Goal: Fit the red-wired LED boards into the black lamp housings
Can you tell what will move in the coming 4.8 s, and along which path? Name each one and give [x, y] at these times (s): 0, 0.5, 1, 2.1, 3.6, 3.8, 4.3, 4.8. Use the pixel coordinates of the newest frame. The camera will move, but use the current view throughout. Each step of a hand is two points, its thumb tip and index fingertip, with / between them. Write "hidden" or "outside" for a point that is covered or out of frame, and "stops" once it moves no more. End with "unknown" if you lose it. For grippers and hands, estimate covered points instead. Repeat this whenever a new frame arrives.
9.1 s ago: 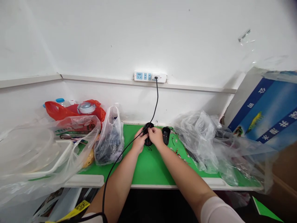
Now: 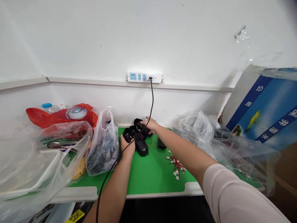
black lamp housing with dangling red wire: [161, 143] [162, 138] [168, 130] [156, 134] [166, 136] [166, 137] [162, 139] [161, 134]
right hand: [140, 123]/[145, 118] [159, 136]/[166, 127] [166, 136]/[174, 127] [163, 141]/[162, 132] [165, 139]/[164, 142] [166, 140]/[165, 142] [168, 134]/[167, 136] [165, 138]/[165, 142]

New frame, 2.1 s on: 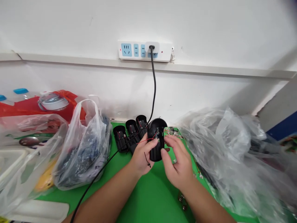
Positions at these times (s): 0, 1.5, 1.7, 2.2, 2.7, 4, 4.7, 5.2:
black lamp housing with dangling red wire: [156, 139] [170, 143] [172, 144] [164, 147] [163, 140] [161, 143] [165, 143] [164, 146]
left hand: [159, 140]/[159, 130] [170, 156]/[167, 136] [171, 156]/[168, 137] [164, 149]/[165, 136] [167, 151]/[161, 131] [160, 142]/[158, 130] [169, 152]/[165, 132] [170, 150]/[168, 134]
right hand: [165, 152]/[165, 139] [168, 149]/[168, 153] [170, 151]/[168, 153] [174, 141]/[173, 144] [169, 149]/[169, 155] [186, 152]/[184, 143] [166, 151]/[163, 144] [167, 149]/[166, 149]

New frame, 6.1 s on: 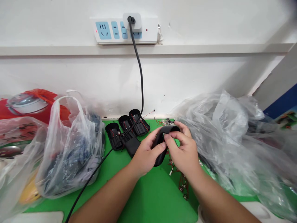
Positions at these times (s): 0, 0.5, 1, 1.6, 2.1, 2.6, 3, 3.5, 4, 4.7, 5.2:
black lamp housing with dangling red wire: [163, 141] [159, 140] [162, 137] [157, 139] [157, 139] [158, 138] [158, 138] [159, 137] [158, 137] [153, 138] [152, 143]
left hand: [167, 143]/[165, 127] [162, 136]/[160, 125] [163, 139]/[161, 124] [158, 142]/[156, 124] [157, 140]/[153, 124] [159, 140]/[155, 124] [159, 139]/[156, 124] [159, 139]/[156, 125] [158, 139]/[155, 124] [152, 133]/[152, 123] [155, 134]/[155, 133]
right hand: [167, 136]/[165, 138] [166, 137]/[165, 139] [164, 136]/[164, 149] [169, 135]/[168, 139] [165, 135]/[165, 132] [166, 138]/[166, 139] [166, 142]/[164, 146] [167, 142]/[164, 145] [166, 141]/[162, 143] [169, 138]/[157, 142] [179, 135]/[180, 146]

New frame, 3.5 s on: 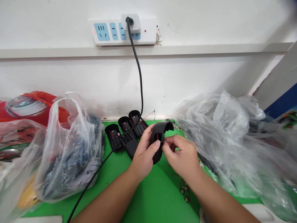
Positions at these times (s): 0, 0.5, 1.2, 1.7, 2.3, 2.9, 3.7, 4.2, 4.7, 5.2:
black lamp housing with dangling red wire: [159, 139] [158, 139] [153, 140] [152, 145] [153, 147] stops
small wired LED board: hidden hidden hidden hidden hidden hidden hidden [179, 155] [179, 154] [175, 140]
left hand: [159, 141]/[156, 126] [158, 140]/[155, 125] [152, 134]/[152, 124] [155, 135]/[155, 134] [160, 139]/[157, 136] stops
right hand: [167, 143]/[164, 147] [166, 142]/[162, 145] [169, 139]/[157, 143] [179, 136]/[181, 147] unknown

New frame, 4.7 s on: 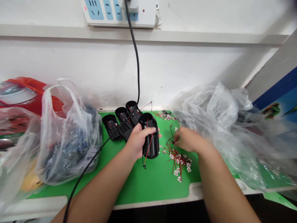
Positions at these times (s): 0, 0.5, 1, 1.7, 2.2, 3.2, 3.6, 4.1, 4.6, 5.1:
black lamp housing with dangling red wire: [149, 136] [149, 136] [150, 138] [150, 137] [148, 135] [152, 139] [158, 143] [161, 134] [166, 144] [123, 189]
small wired LED board: [173, 142] [170, 129] [162, 130] [159, 132] [155, 129] hidden hidden hidden hidden hidden
left hand: [156, 128]/[152, 126] [156, 129]/[152, 126] [157, 130]/[151, 125] [157, 130]/[151, 118] [155, 128]/[148, 119] [160, 132]/[154, 129] [168, 142]/[168, 129] [171, 144]/[170, 130] [177, 158]/[169, 139] [140, 210]/[143, 176]
right hand: [178, 145]/[176, 145] [173, 135]/[174, 136] [164, 131]/[162, 127] [160, 132]/[160, 129] [155, 132]/[152, 136] [162, 123]/[158, 121] [166, 124]/[157, 115] [167, 127]/[159, 121] [192, 120]/[169, 118] [169, 116]/[153, 120]

